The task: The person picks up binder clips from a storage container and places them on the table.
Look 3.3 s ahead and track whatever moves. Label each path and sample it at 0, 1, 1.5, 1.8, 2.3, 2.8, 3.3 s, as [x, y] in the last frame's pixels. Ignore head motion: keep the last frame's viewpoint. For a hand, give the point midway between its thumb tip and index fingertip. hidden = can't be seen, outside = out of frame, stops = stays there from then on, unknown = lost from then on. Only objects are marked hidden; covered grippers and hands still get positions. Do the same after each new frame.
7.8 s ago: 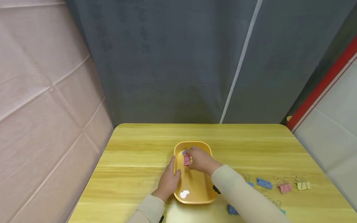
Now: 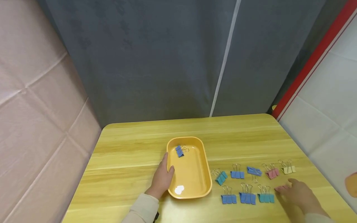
right hand: [285, 186] [263, 158] [236, 151] [225, 150] [208, 150] [193, 149] unknown

